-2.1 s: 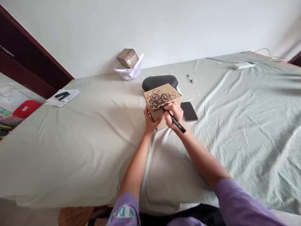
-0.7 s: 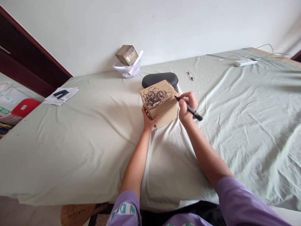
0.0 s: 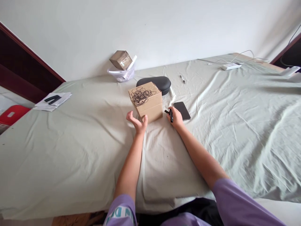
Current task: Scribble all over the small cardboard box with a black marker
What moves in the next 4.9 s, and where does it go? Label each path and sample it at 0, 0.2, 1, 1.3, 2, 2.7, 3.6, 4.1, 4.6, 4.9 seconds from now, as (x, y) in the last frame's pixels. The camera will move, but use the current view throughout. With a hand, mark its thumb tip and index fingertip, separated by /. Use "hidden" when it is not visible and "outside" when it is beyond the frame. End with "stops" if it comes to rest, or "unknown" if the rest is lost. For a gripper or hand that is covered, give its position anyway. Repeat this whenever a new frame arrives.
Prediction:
black marker: (171, 116) (174, 117) (176, 112) (166, 116) (165, 117) (164, 117) (173, 110) (172, 110) (167, 109) (172, 107)
black marker cap: (167, 112) (166, 113) (163, 121) (163, 123) (161, 124) (162, 123) hidden hidden hidden hidden
left hand: (147, 116)/(133, 110) (161, 122)/(158, 117) (163, 123)/(163, 121) (163, 124)/(162, 123) (163, 124)/(162, 122) (163, 124)/(162, 121) (147, 115)/(133, 111) (151, 113)/(138, 109) (151, 113)/(139, 111) (151, 114)/(139, 111)
right hand: (168, 114)/(168, 110) (167, 116)/(169, 111) (169, 115)/(169, 118) (162, 120)/(166, 123) (163, 121)/(166, 122) (162, 122)/(165, 122) (172, 117)/(172, 109) (173, 116)/(170, 115) (168, 119)/(165, 116) (168, 119)/(166, 117)

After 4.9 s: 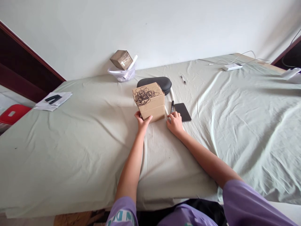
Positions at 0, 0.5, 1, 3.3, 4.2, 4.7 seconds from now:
small cardboard box with scribbles: (150, 102) (150, 102) (155, 105) (149, 105) (156, 106) (156, 105)
black smartphone: (183, 112) (181, 111) (178, 112) (168, 104) (195, 115) (195, 115)
left hand: (152, 116)/(140, 112) (152, 115)/(140, 112) (156, 121)/(143, 113) (152, 114)/(148, 109) (156, 121)/(144, 111) (155, 121)/(144, 111)
right hand: (168, 120)/(166, 117) (175, 116)/(180, 110) (176, 117)/(183, 109) (159, 117)/(176, 91) (175, 115)/(175, 108) (173, 114)/(170, 111)

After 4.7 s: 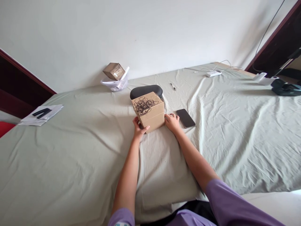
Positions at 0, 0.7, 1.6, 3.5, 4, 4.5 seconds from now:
small cardboard box with scribbles: (149, 112) (149, 111) (150, 111) hidden hidden (146, 94)
left hand: (149, 126)/(138, 118) (149, 126)/(138, 117) (149, 126)/(138, 117) (142, 140)/(124, 106) unknown
right hand: (166, 119)/(163, 116) (168, 114)/(169, 114) (169, 118)/(167, 115) unknown

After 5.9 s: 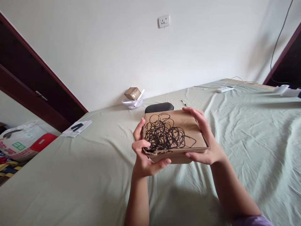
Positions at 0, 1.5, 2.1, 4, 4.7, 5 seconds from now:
small cardboard box with scribbles: (173, 136) (176, 134) (173, 133) (154, 132) (159, 132) (163, 131)
black marker: hidden hidden hidden hidden (192, 124) (184, 127)
left hand: (171, 162)/(150, 145) (174, 164)/(156, 158) (170, 158)/(155, 150) (151, 136)/(138, 122) (158, 139)/(146, 122) (163, 143)/(152, 124)
right hand: (183, 159)/(190, 110) (187, 169)/(197, 117) (182, 164)/(208, 112) unknown

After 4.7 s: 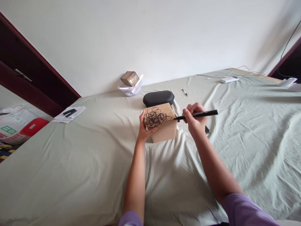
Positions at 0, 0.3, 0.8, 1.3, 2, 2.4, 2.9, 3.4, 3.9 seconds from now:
small cardboard box with scribbles: (160, 122) (165, 120) (168, 121) (166, 118) (162, 114) stops
black marker: (198, 115) (188, 117) (195, 115) (212, 111) (191, 113) (186, 124) (203, 124) (192, 124) (186, 112)
black marker cap: (179, 119) hidden hidden hidden (174, 105) (160, 121) (164, 130) (172, 131) (182, 123)
left hand: (157, 128)/(144, 111) (162, 133)/(151, 113) (165, 134)/(154, 114) unknown
right hand: (184, 108)/(188, 114) (174, 112)/(174, 117) (179, 117)/(183, 121) (200, 98)/(192, 104) (179, 109)/(181, 104) (171, 117)/(169, 110) (182, 123)/(183, 124) (171, 119)/(168, 124) (178, 111)/(180, 115)

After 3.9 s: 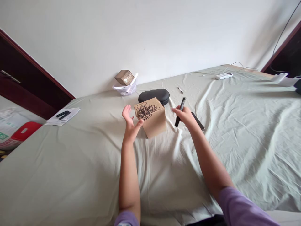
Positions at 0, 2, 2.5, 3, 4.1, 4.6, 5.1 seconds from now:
small cardboard box with scribbles: (151, 117) hidden hidden (156, 116) (156, 118) (157, 120) (158, 120)
black marker cap: (177, 122) hidden hidden hidden hidden hidden (179, 131)
black smartphone: (198, 122) (158, 115) (157, 120) (175, 107) (192, 120) stops
right hand: (172, 110)/(175, 113) (160, 129)/(159, 112) (157, 134)/(156, 115) (170, 119)/(180, 93) (170, 126)/(173, 124) unknown

